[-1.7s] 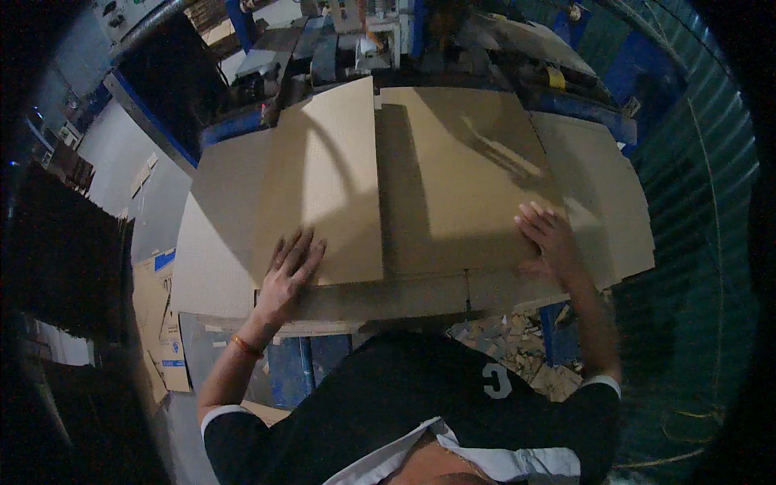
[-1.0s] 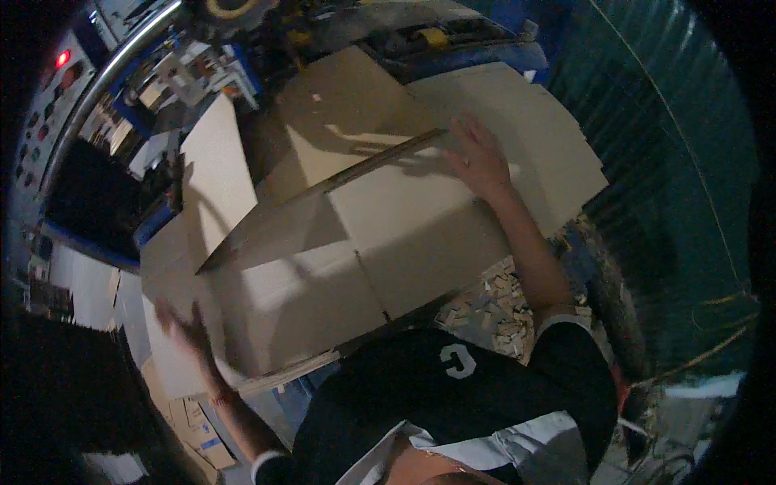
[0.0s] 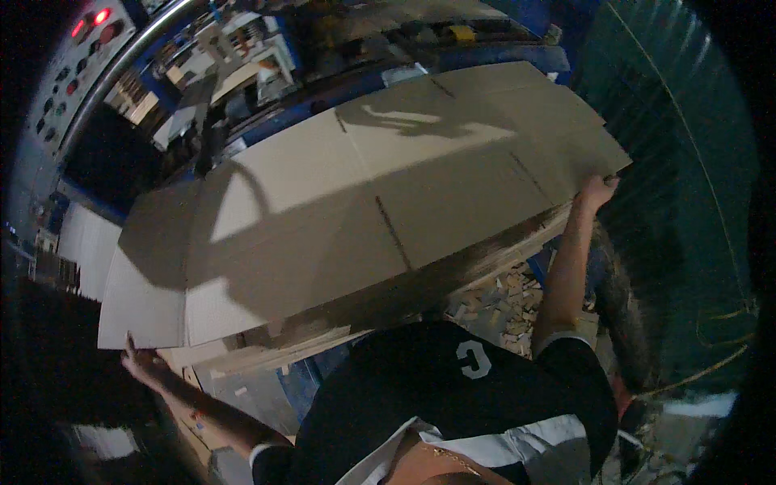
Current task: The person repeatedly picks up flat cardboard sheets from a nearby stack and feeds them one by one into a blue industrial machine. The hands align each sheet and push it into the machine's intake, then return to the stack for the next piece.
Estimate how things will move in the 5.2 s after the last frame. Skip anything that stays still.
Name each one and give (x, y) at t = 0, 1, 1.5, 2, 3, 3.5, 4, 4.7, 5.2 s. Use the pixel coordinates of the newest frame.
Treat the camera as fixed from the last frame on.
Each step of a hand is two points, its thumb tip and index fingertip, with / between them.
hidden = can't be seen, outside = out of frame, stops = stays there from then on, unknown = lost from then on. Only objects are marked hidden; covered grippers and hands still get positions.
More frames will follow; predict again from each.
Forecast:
flat cardboard box blank: (352, 194) (323, 187) (290, 105) hidden hidden hidden hidden hidden hidden
flat cardboard box blank: hidden (363, 283) (363, 283) (329, 216) (348, 223) (330, 184) (348, 190) (333, 182) (323, 168)
left hand: (130, 334)/(126, 335) (277, 283)/(276, 250) (252, 191)/(216, 166) (187, 343)/(176, 356) (267, 335)/(268, 312) (286, 291)/(293, 261) (215, 216)/(215, 218) (298, 298)/(271, 254) (270, 277)/(262, 251)
right hand: (598, 167)/(609, 163) (459, 225)/(441, 190) (431, 141)/(428, 108) (577, 169)/(583, 176) (507, 272)/(490, 266) (483, 209)/(470, 190) (488, 104)/(489, 107) (498, 220)/(484, 180) (481, 201)/(463, 166)

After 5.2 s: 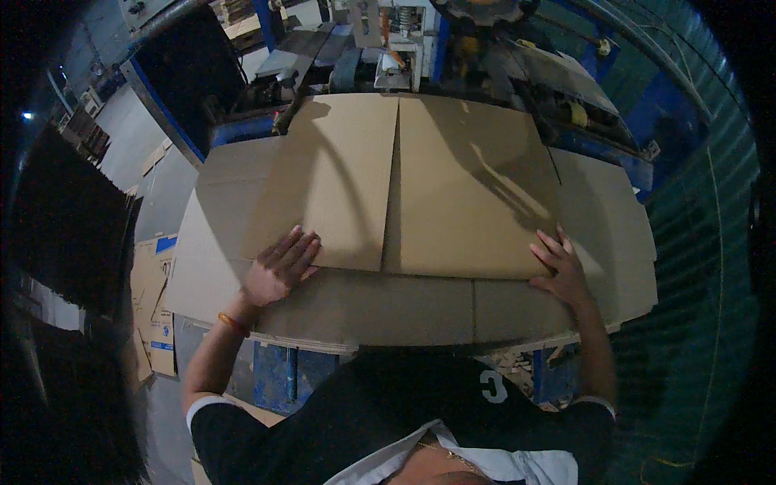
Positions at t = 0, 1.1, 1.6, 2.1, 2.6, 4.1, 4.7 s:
flat cardboard box blank: (410, 188) (354, 54) hidden hidden hidden hidden hidden
flat cardboard box blank: (410, 306) (381, 235) (386, 249) (416, 271) (414, 212) hidden hidden
flat cardboard box blank: hidden hidden (396, 310) (396, 310) (396, 310) (420, 248) (418, 233)
left hand: (311, 269)/(316, 242) (190, 291)/(179, 299) (140, 261)/(140, 253) (284, 331)/(293, 307) (310, 275)/(322, 242) (163, 277)/(170, 267) (307, 315)/(327, 295)
right hand: (532, 287)/(533, 248) (621, 298)/(633, 299) (652, 273)/(656, 268) (516, 369)/(511, 355) (514, 298)/(515, 258) (677, 290)/(686, 278) (510, 342)/(500, 325)

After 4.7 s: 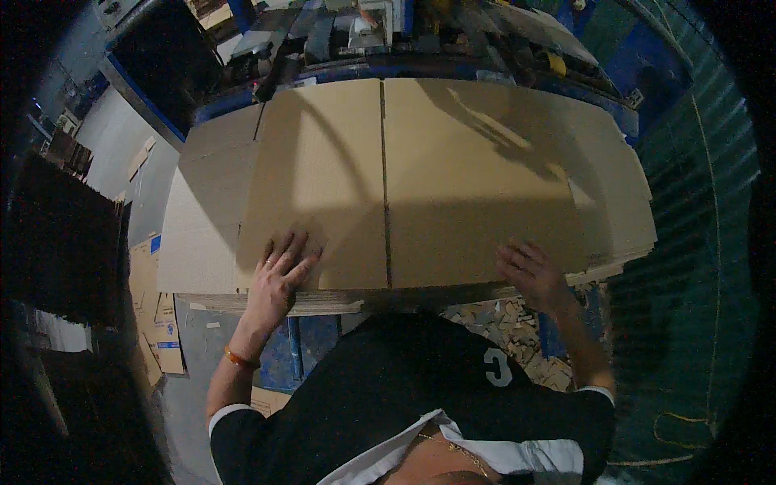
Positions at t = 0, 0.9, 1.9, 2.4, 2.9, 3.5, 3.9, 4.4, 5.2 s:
flat cardboard box blank: (406, 184) (392, 83) hidden hidden hidden hidden hidden hidden hidden
flat cardboard box blank: (206, 206) (206, 206) (233, 236) (296, 215) (388, 178) (357, 90) (247, 82) hidden hidden
flat cardboard box blank: hidden hidden (213, 216) (213, 216) (213, 216) (213, 216) (213, 216) (302, 199) (289, 202)
left hand: (303, 272)/(321, 249) (311, 118)/(301, 83) (142, 254)/(126, 250) (259, 293)/(245, 265) (311, 274)/(327, 241) (322, 131)/(317, 97) (226, 219)/(192, 198) (207, 287)/(185, 289) (214, 292)/(180, 298)
right hand: (513, 283)/(500, 265) (484, 135)/(485, 107) (650, 209)/(654, 207) (592, 286)/(602, 268) (524, 269)/(518, 242) (497, 136)/(496, 115) (597, 175)/(616, 165) (634, 240)/(640, 243) (680, 231)/(678, 238)

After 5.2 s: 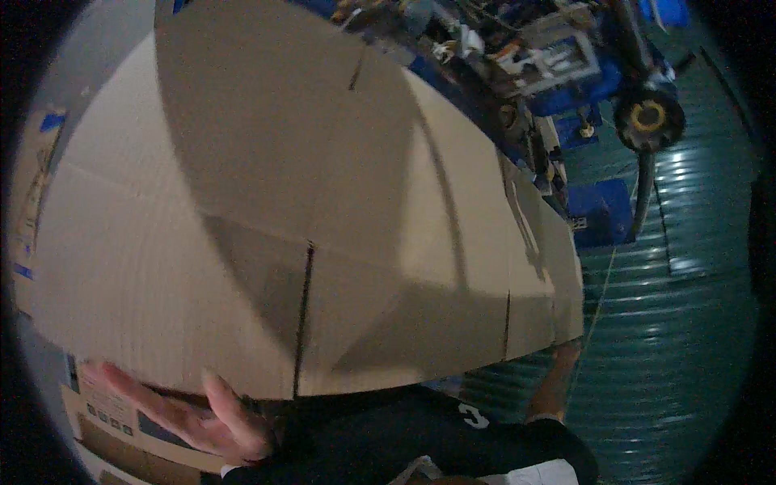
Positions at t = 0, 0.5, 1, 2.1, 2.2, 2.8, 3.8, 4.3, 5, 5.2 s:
flat cardboard box blank: (364, 224) (428, 239) (407, 222) hidden hidden hidden hidden hidden hidden hidden
flat cardboard box blank: hidden hidden (251, 148) (458, 250) (454, 252) (460, 261) (479, 137) hidden hidden hidden
flat cardboard box blank: hidden hidden hidden hidden hidden (567, 305) (567, 305) (431, 233) (444, 224) (461, 265)
left hand: (195, 376)/(95, 366) (71, 261)/(72, 224) (329, 332)/(371, 303) (76, 225)/(71, 221) (68, 226)/(68, 221) (145, 300)/(130, 263) (376, 114)/(419, 71) (76, 247)/(66, 233) unknown
right hand: (574, 335)/(568, 337) (564, 347)/(572, 337) (489, 341)/(491, 327) (524, 319)/(533, 325) (526, 319)/(533, 324) (523, 355)/(529, 347) (490, 218)/(499, 194) (516, 323)/(523, 324) (569, 321)/(569, 314) (545, 357)/(553, 349)

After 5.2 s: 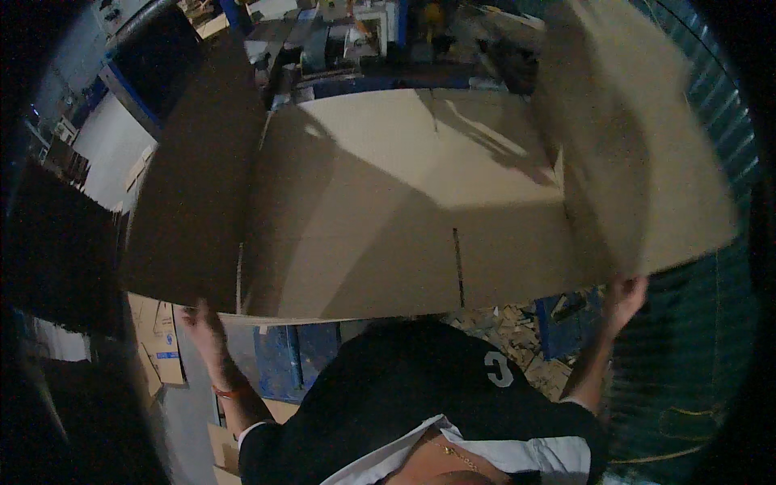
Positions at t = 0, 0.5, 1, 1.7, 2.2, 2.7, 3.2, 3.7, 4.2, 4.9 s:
flat cardboard box blank: (406, 204) (405, 190) (395, 110) hidden hidden hidden hidden hidden hidden hidden
flat cardboard box blank: (401, 282) (401, 282) (401, 282) (430, 190) (396, 185) (406, 204) (395, 160) (382, 85) (323, 26) hidden
flat cardboard box blank: hidden hidden hidden hidden (394, 290) (394, 290) (394, 290) (394, 290) (386, 194) (394, 200)
left hand: (199, 296)/(192, 283) (305, 282)/(322, 254) (304, 169)/(308, 134) (198, 294)/(183, 282) (136, 259)/(136, 253) (288, 296)/(301, 268) (310, 242)/(327, 212) (309, 126)/(294, 93) (201, 277)/(183, 295) (177, 264)/(172, 253)
right hand: (613, 269)/(621, 255) (517, 277)/(505, 264) (481, 168)/(476, 138) (593, 244)/(608, 242) (642, 225)/(650, 220) (527, 292)/(520, 281) (511, 235)/(500, 204) (478, 133)/(474, 106) (594, 240)/(610, 237) (641, 245)/(647, 232)

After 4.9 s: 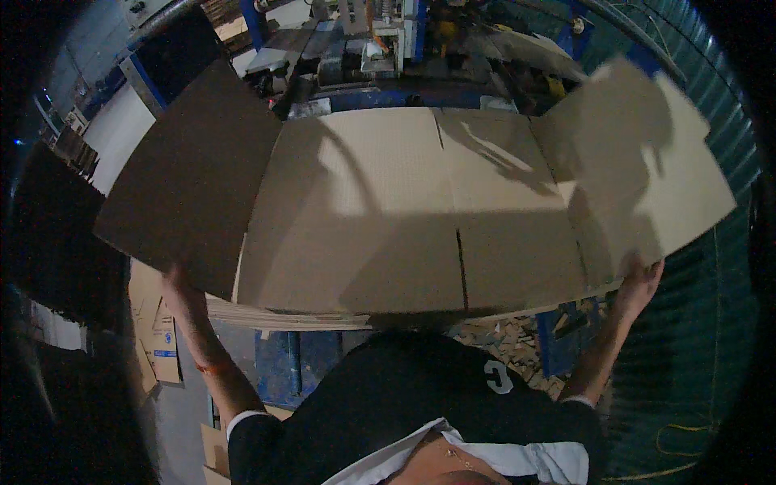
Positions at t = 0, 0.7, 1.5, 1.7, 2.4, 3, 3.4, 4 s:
flat cardboard box blank: (406, 209) (408, 175) (392, 57) (392, 57) hidden hidden hidden hidden
flat cardboard box blank: hidden (410, 283) (396, 200) (391, 211) (414, 220) (406, 182) (403, 109) (339, 39)
flat cardboard box blank: hidden hidden hidden hidden hidden (408, 286) (408, 286) (395, 209)
left hand: (186, 260)/(182, 249) (314, 256)/(333, 229) (202, 254)/(181, 266) (212, 268)/(190, 280) (199, 274)/(193, 263) (311, 265)/(331, 237) (318, 155)/(318, 119) (209, 274)/(193, 290)
right hand: (641, 259)/(647, 247) (516, 256)/(509, 229) (591, 243)/(613, 231) (596, 258)/(614, 251) (612, 288)/(625, 276) (524, 261)/(515, 241) (498, 162)/(500, 137) (599, 246)/(615, 243)

